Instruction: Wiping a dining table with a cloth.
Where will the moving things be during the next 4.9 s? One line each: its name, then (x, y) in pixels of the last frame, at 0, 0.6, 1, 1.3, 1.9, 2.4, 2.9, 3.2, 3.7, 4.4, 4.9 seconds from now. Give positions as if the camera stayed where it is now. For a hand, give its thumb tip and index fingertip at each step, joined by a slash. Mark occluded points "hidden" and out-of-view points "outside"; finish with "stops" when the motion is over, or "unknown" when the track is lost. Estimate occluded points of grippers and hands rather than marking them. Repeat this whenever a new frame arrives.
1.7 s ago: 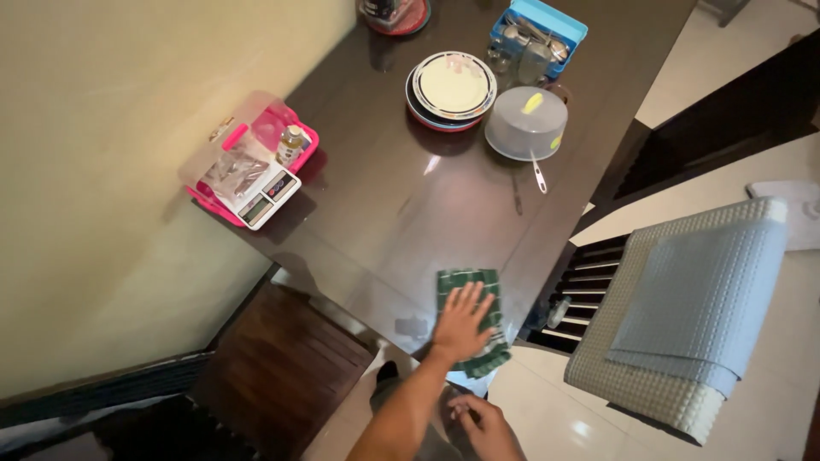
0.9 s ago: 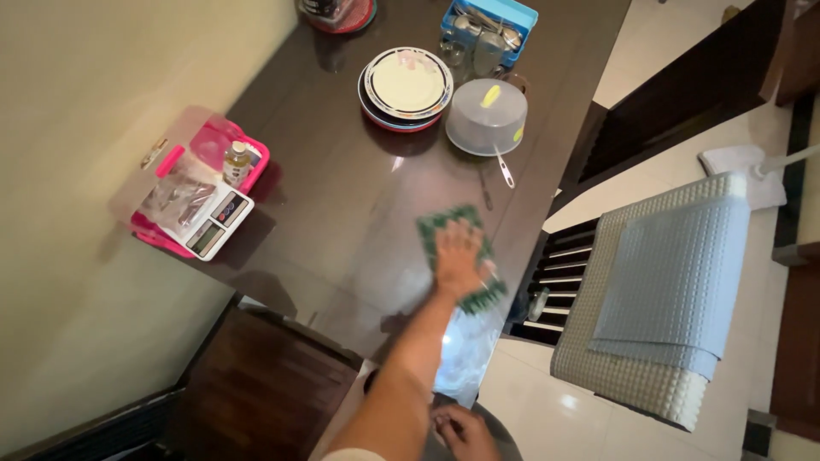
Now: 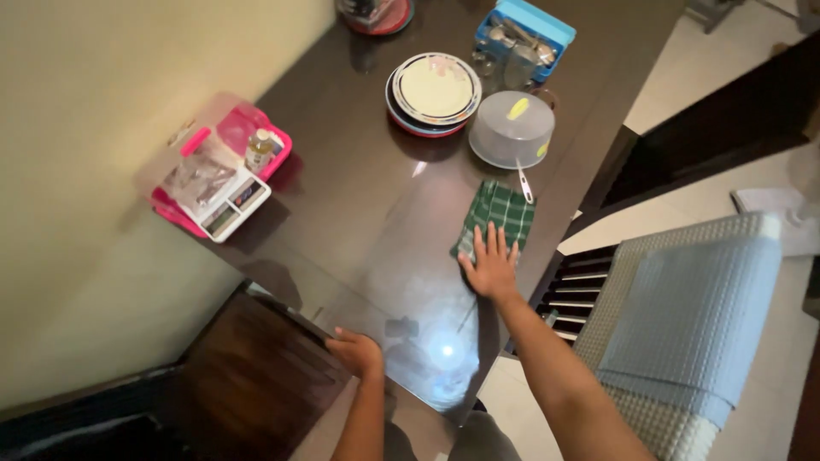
green plaid cloth: (496, 224) (440, 233) (440, 180) (349, 248) (440, 181) (439, 240) (482, 213) (382, 273) (518, 221) (482, 341) (449, 335)
left hand: (337, 327)/(331, 336) (343, 340)/(343, 349) (343, 336)/(345, 345) (342, 338)/(344, 346) (341, 335)/(344, 346) (341, 338)/(343, 348) (342, 340)/(340, 347) (341, 340)/(343, 349) (342, 340)/(341, 349) (338, 342)/(339, 351) (338, 345)/(334, 351)
right hand: (459, 256)/(478, 226) (432, 286)/(424, 252) (412, 211)/(411, 182) (360, 300)/(339, 284) (412, 214)/(413, 183) (420, 288)/(416, 253) (446, 219)/(464, 188) (388, 329)/(359, 298) (496, 255)/(487, 218) (474, 388)/(456, 350) (427, 386)/(420, 342)

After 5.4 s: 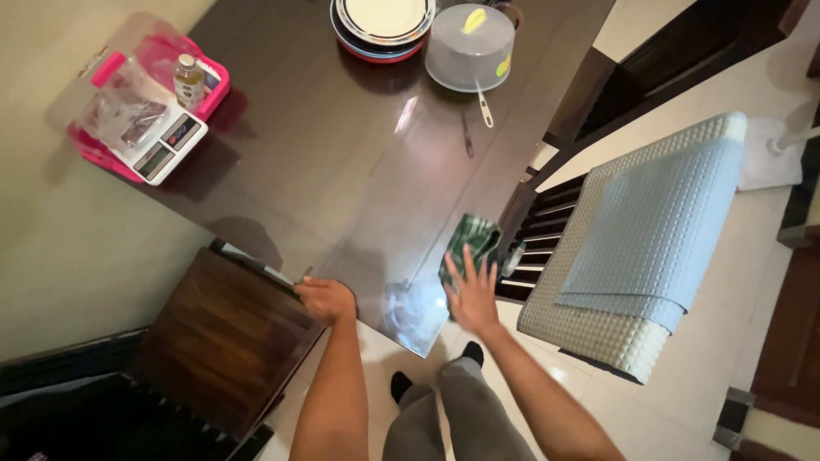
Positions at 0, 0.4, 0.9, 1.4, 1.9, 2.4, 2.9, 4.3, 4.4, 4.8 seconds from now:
green plaid cloth: (470, 252) (450, 198) (416, 177) (523, 141) (418, 246) (533, 147) (445, 208) outside outside outside
left hand: (307, 276)/(304, 287) (308, 277)/(309, 288) (308, 276)/(308, 286) (310, 274)/(311, 284) (314, 273)/(317, 286) (318, 271)/(320, 282) (311, 281)/(312, 294) outside outside outside
right hand: (445, 284)/(446, 253) (407, 216)/(414, 186) (386, 212)/(387, 176) (476, 149)/(497, 122) (425, 296)/(395, 268) (494, 173)/(498, 142) (453, 251)/(432, 233) outside outside outside

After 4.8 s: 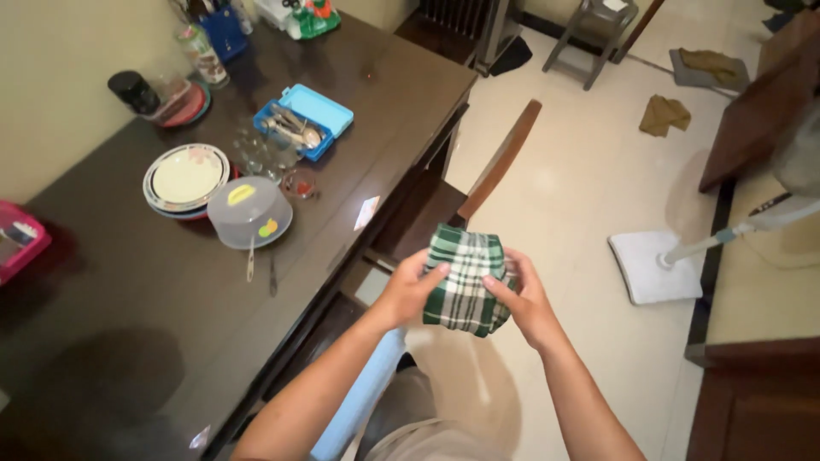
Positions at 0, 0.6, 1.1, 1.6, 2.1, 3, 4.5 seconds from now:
green plaid cloth: (466, 280) (422, 203) (435, 101) (421, 133) (368, 206) (373, 188) (442, 114)
left hand: (450, 268)/(460, 258) (384, 180)/(398, 190) (320, 229)/(326, 238) (348, 229)/(297, 255) (359, 237)/(297, 256) (359, 229)/(297, 253) (385, 210)/(346, 220)
right hand: (487, 279)/(494, 250) (426, 194)/(419, 190) (440, 98)/(433, 84) (422, 128)/(418, 122) (385, 220)/(351, 215) (381, 200)/(356, 191) (454, 128)/(431, 118)

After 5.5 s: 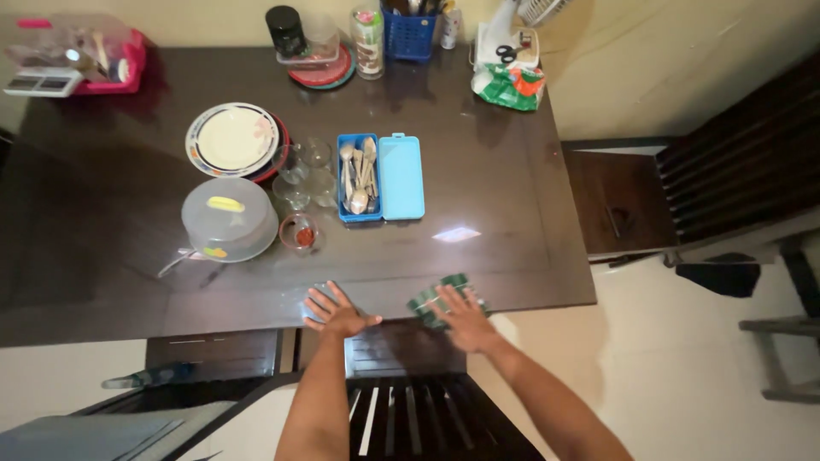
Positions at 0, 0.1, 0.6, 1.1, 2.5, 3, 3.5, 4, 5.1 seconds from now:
green plaid cloth: (447, 301) (480, 291) (523, 264) (509, 289) (598, 236) (586, 232) (615, 222) (567, 222) (541, 112)
left hand: (382, 320)/(325, 283) (382, 320)/(325, 282) (376, 317)/(320, 279) (426, 302)/(382, 271) (486, 295)/(422, 281) (530, 272)/(497, 273) (535, 269)/(501, 270) (541, 273)/(506, 276) (530, 260)/(504, 264)
right hand: (448, 330)/(427, 299) (478, 314)/(466, 286) (502, 272)/(512, 247) (519, 317)/(489, 291) (605, 258)/(587, 233) (596, 254)/(566, 239) (629, 241)/(599, 224) (566, 246)/(544, 217) (528, 133)/(521, 105)

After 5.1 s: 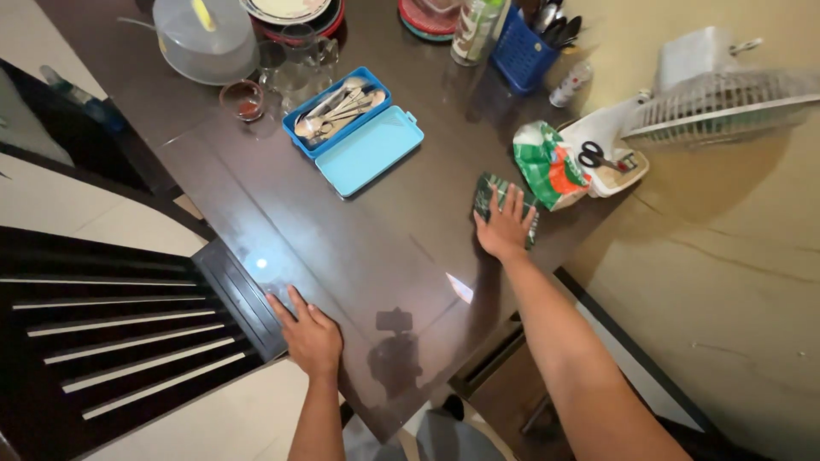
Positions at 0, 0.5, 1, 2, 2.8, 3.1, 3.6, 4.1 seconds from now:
green plaid cloth: (506, 210) (467, 232) (436, 222) (475, 119) (470, 146) (481, 236) (519, 243) (538, 205)
green and orange plastic packet: (550, 165) (550, 165) (550, 165) (550, 165) (550, 165) (550, 165) (550, 165) (534, 135)
left hand: (312, 307)/(289, 287) (313, 308)/(292, 289) (314, 307)/(293, 288) (317, 304)/(294, 285) (318, 302)/(294, 283) (313, 312)/(288, 294) (317, 321)/(303, 298) (335, 317)/(321, 305)
right hand: (475, 216)/(497, 186) (451, 261)/(448, 218) (409, 242)/(418, 205) (444, 125)/(466, 100) (443, 162)/(453, 128) (457, 259)/(465, 219) (488, 262)/(502, 224) (500, 218)/(527, 182)

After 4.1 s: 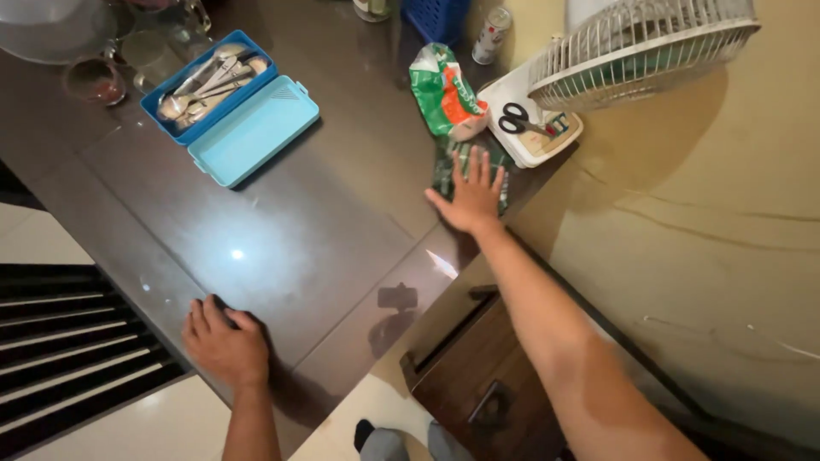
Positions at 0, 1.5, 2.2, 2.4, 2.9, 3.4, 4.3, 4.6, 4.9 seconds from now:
green plaid cloth: (470, 177) (490, 165) (489, 180) (463, 213) (519, 167) (512, 185) (464, 161) (455, 156) (482, 207)
green and orange plastic packet: (447, 92) (434, 88) (414, 82) stops
right hand: (426, 193)/(458, 150) (448, 173)/(485, 145) (446, 177)/(489, 154) (426, 227)/(458, 185) (509, 166)/(530, 157) (503, 194)/(523, 171) (429, 174)/(436, 137) (425, 170)/(426, 134) (480, 220)/(478, 192)

